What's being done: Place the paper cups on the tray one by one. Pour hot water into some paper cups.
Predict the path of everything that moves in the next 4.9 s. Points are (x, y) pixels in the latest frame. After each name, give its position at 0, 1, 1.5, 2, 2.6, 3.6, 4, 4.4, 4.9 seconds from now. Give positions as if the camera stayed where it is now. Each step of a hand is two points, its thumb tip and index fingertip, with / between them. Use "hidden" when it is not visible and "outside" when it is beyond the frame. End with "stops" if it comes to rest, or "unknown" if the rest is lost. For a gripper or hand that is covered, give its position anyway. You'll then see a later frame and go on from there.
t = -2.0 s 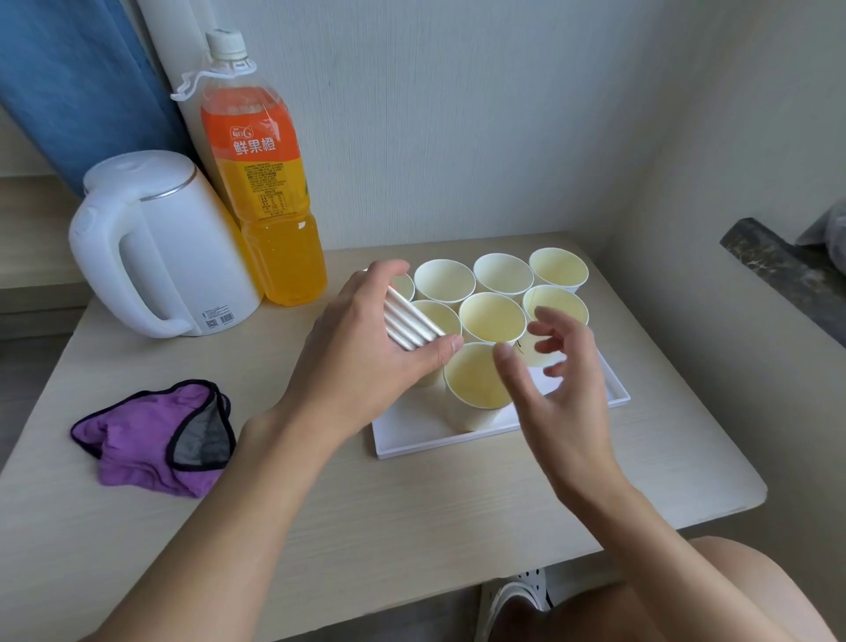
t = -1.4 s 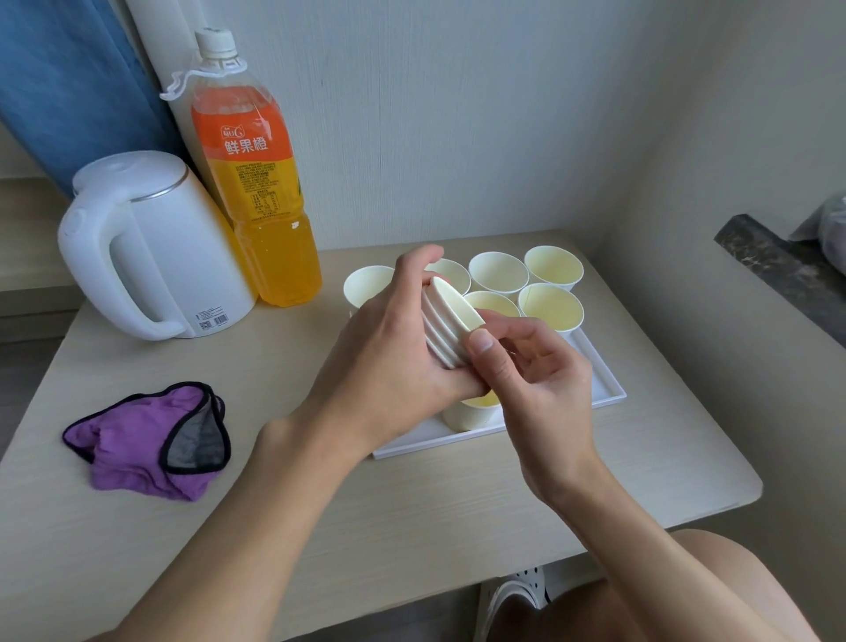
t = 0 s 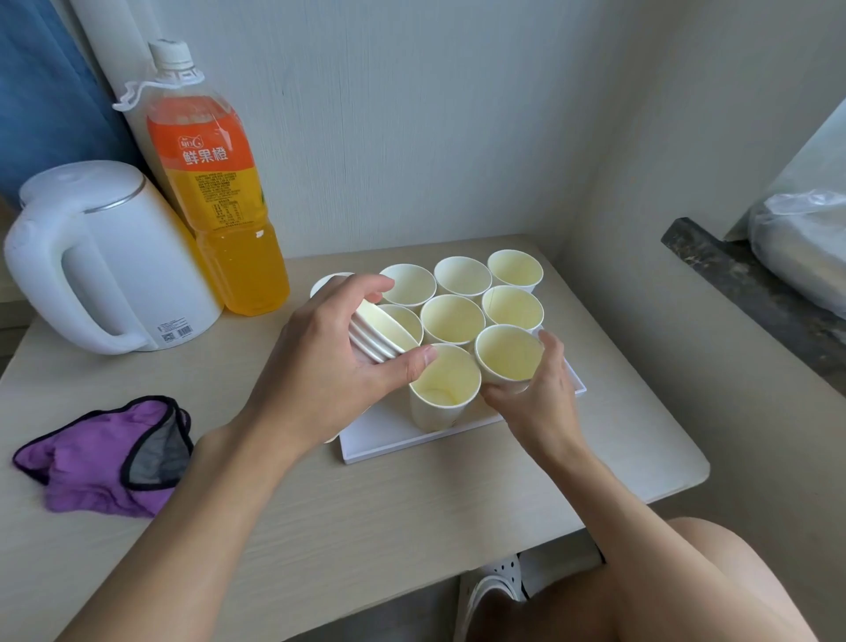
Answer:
stack of white paper cups: (368, 351) (370, 356) (363, 345) (331, 222) (305, 237) stops
white paper cup: (508, 367) (506, 372) (501, 384) stops
white electric kettle: (119, 259) (119, 259) (119, 259) (119, 259) (119, 259) (134, 282) (172, 300) (274, 246) (461, 229)
left hand: (432, 356)/(398, 287) (434, 363)/(401, 295) (423, 320)/(390, 262) (240, 240)/(252, 233) (135, 275)/(145, 263) (87, 334)/(116, 300) (37, 317)/(33, 285) (178, 262)/(150, 214) (475, 291)/(381, 229)
right hand: (482, 385)/(527, 329) (481, 394)/(532, 331) (419, 375)/(424, 320) (344, 227)/(372, 230) (295, 233)/(329, 218) (61, 279)/(106, 291) (147, 291)/(160, 289) (317, 215)/(314, 195) (526, 107)/(521, 106)

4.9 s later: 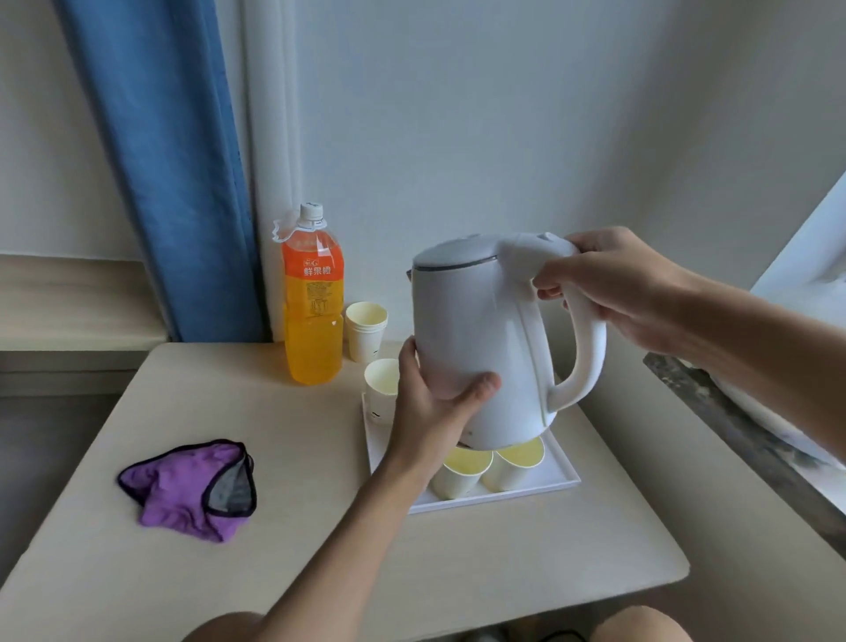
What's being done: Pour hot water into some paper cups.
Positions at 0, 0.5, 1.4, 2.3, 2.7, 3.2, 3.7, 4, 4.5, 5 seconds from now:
white electric kettle: (489, 340) (505, 343) (547, 360) (497, 350) (496, 349) (499, 351) (499, 352) (502, 352) (506, 355) (509, 356)
left hand: (501, 384)/(438, 336) (495, 369)/(465, 341) (532, 401)/(491, 360) (493, 389)/(461, 365) (494, 386)/(462, 368) (495, 388)/(472, 374) (499, 386)/(475, 374) (500, 386)/(477, 376) (504, 388)/(482, 378) (507, 388)/(485, 380)
right hand: (538, 286)/(535, 282) (515, 263)/(542, 280) (567, 282)/(594, 299) (466, 280)/(491, 279) (460, 278)/(491, 279) (456, 282)/(487, 282) (454, 283)/(483, 280) (454, 284)/(485, 280) (460, 286)/(491, 281) (460, 289)/(491, 281)

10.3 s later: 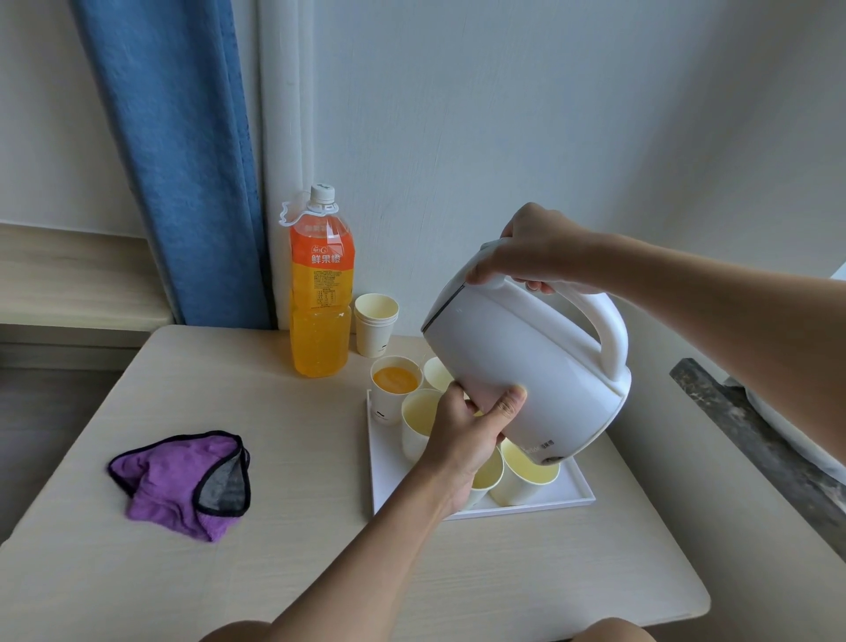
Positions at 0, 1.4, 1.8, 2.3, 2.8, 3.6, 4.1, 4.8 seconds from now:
white electric kettle: (527, 355) (560, 362) (567, 360) (572, 362) stops
left hand: (523, 391)/(501, 380) (549, 391)/(531, 383) (555, 388)/(541, 384) (563, 390)/(550, 385) (563, 392)/(552, 392) (568, 393)/(557, 392) (574, 389)/(558, 395) (566, 388)/(558, 388)
right hand: (472, 281)/(507, 272) (512, 287)/(549, 277) (513, 286)/(546, 273) (517, 290)/(550, 276) (521, 293)/(553, 279) (515, 293)/(547, 281) (514, 293)/(546, 280) (507, 290)/(538, 276)

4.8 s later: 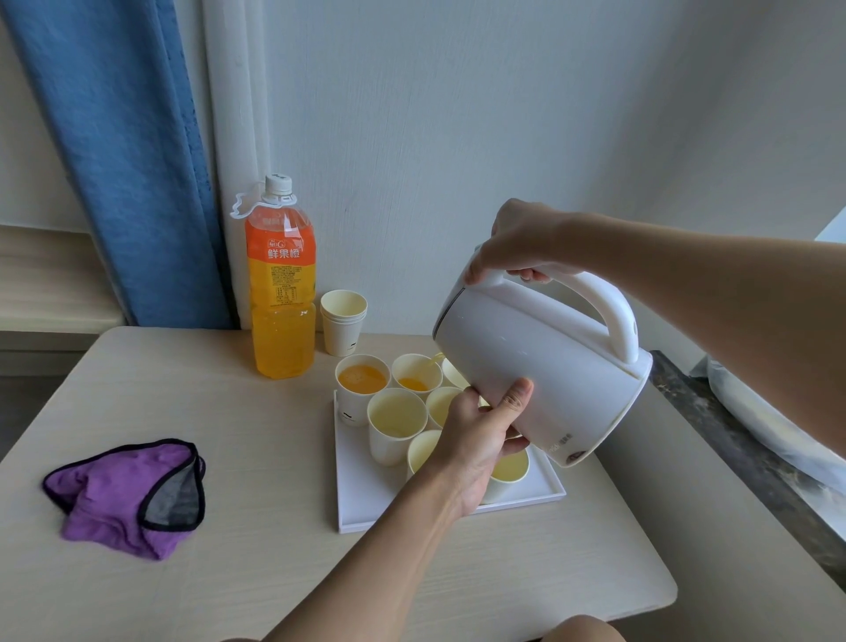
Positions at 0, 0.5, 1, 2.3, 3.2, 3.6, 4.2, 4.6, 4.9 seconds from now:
white electric kettle: (542, 356) (541, 355) (541, 355) (537, 349) (536, 346) (536, 348) (569, 359) (573, 350) (574, 348)
left hand: (531, 384)/(525, 384) (530, 383)/(525, 381) (532, 383)/(527, 380) (527, 380)/(524, 376) (530, 379)/(525, 373) (529, 381)/(521, 378) (559, 389)/(541, 387) (558, 377)/(553, 377) (567, 373)/(562, 373)
right hand: (470, 284)/(502, 269) (467, 284)/(497, 267) (467, 283)/(494, 266) (455, 281)/(482, 261) (452, 281)/(479, 263) (461, 276)/(493, 260) (510, 279)/(539, 274) (498, 280)/(523, 269) (497, 282)/(520, 266)

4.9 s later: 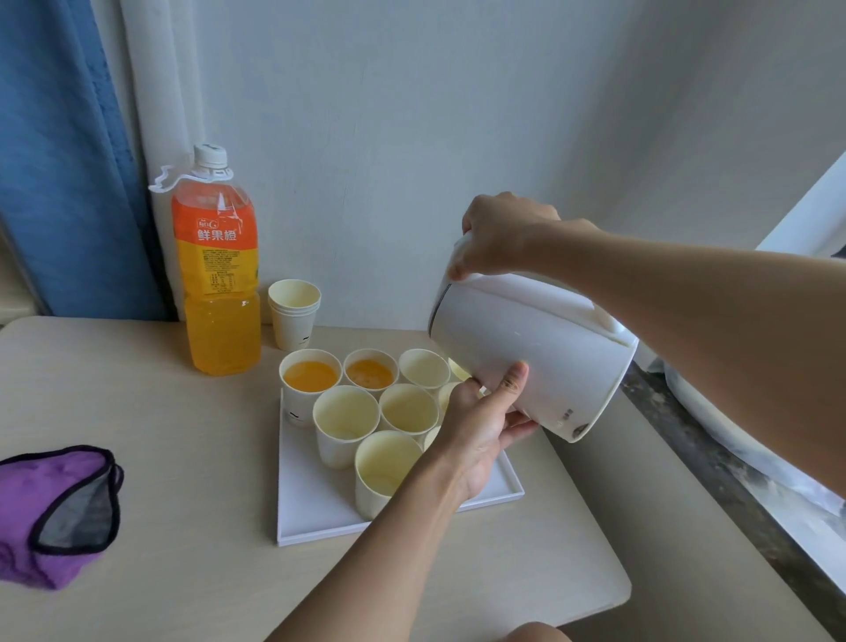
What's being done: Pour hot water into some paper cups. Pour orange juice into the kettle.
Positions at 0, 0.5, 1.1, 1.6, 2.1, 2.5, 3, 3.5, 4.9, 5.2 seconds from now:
white electric kettle: (533, 343) (523, 334) (520, 334) (516, 333) (516, 333) (534, 346) (501, 331) (221, 380) (162, 416) (141, 433)
left hand: (525, 369)/(521, 369) (522, 363)/(516, 359) (522, 363)/(518, 360) (521, 362)/(518, 357) (521, 363)/(518, 359) (527, 380)/(520, 379) (442, 328)/(409, 324) (134, 355)/(155, 353) (141, 376)/(150, 340) (150, 408)/(151, 343)
right hand: (454, 272)/(479, 255) (441, 273)/(464, 248) (435, 276)/(456, 250) (435, 277)/(452, 252) (430, 275)/(443, 249) (468, 269)/(483, 255) (510, 223)/(543, 224) (267, 267)/(311, 279) (55, 454)/(191, 374) (161, 450)/(204, 381)

